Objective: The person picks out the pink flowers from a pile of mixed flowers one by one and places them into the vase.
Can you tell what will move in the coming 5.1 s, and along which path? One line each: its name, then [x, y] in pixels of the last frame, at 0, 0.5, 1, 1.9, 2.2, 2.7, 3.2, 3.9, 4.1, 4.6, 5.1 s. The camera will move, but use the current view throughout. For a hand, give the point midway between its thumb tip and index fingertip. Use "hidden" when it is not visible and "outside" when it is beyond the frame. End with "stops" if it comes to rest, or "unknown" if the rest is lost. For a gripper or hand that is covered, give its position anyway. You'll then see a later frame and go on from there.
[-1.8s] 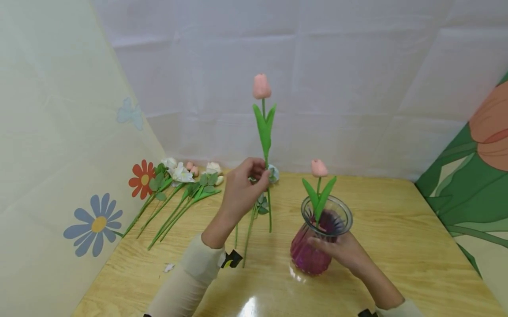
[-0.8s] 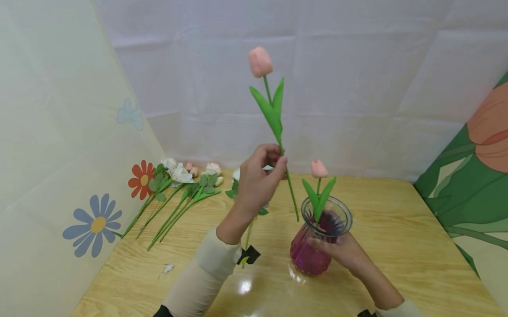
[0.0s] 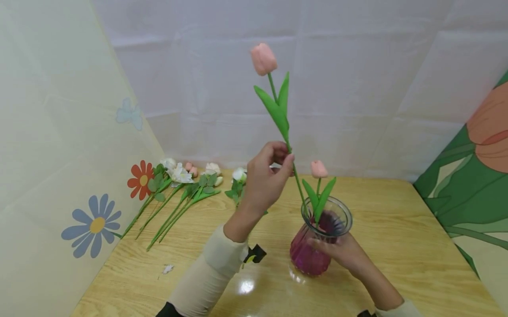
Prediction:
pink tulip: [281, 117] [295, 131] [313, 148] [328, 168] [330, 172] [330, 205] stops
left hand: [303, 155] [312, 167] [324, 180] [332, 196] [332, 198] [327, 202] [317, 204] [276, 204] [262, 205] [234, 205] [212, 205]

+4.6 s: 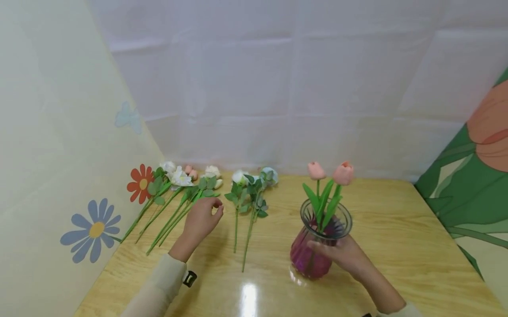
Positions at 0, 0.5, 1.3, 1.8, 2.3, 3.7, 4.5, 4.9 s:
left hand: [233, 208] [212, 208] [196, 215] stops

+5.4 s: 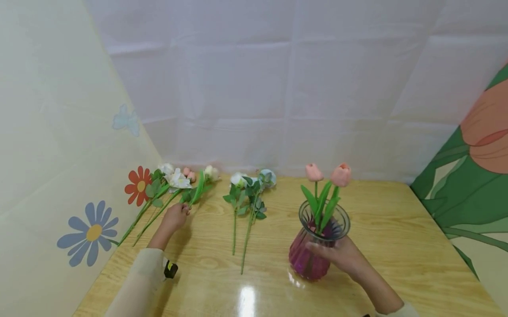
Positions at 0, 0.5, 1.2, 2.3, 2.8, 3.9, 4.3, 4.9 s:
white tulip: [195, 196] [199, 191] [220, 188] [256, 189] [256, 193] [258, 197] stops
left hand: [198, 210] [204, 203] [230, 202] [266, 201] [269, 206] [247, 203] [234, 203] [212, 207]

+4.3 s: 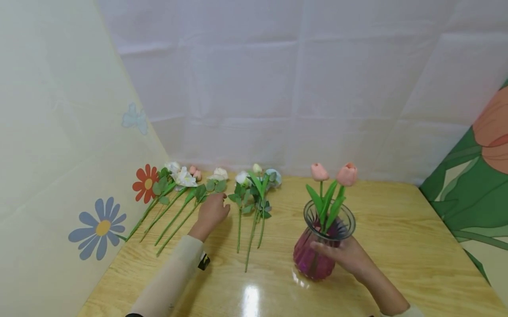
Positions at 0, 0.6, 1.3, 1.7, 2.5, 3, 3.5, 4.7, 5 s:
pale pink rose: [196, 205] [196, 205] [196, 205] [196, 205] [197, 204] [197, 200] [197, 198] [214, 202] [218, 203]
left hand: [239, 202] [217, 206] [202, 213] [199, 216] [195, 218] [196, 217] [200, 212] [220, 215] [224, 217]

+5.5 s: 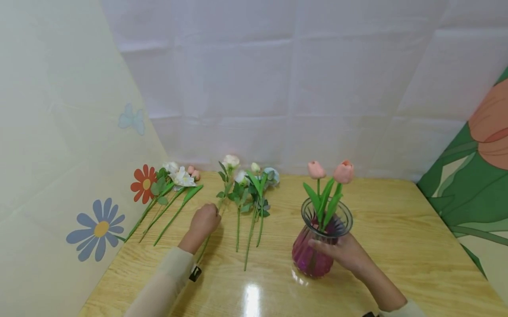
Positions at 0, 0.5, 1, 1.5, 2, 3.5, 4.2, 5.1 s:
left hand: [227, 217] [229, 220] [230, 222] [229, 222] [224, 215] [186, 218] stops

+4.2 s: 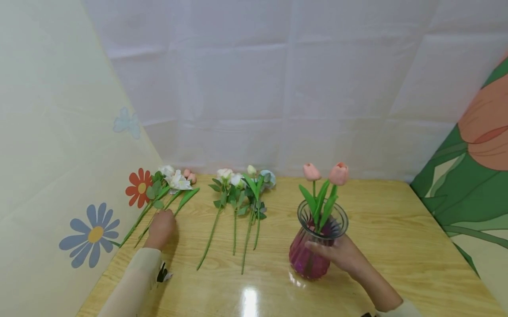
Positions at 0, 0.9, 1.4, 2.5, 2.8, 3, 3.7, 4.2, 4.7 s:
pink tulip: [182, 203] [184, 200] [186, 196] [196, 180] [203, 176] [208, 173] [222, 167] [231, 160] [242, 154]
left hand: [181, 222] [183, 219] [190, 211] [202, 203] [210, 199] [215, 197] [231, 193] [241, 190] [254, 188]

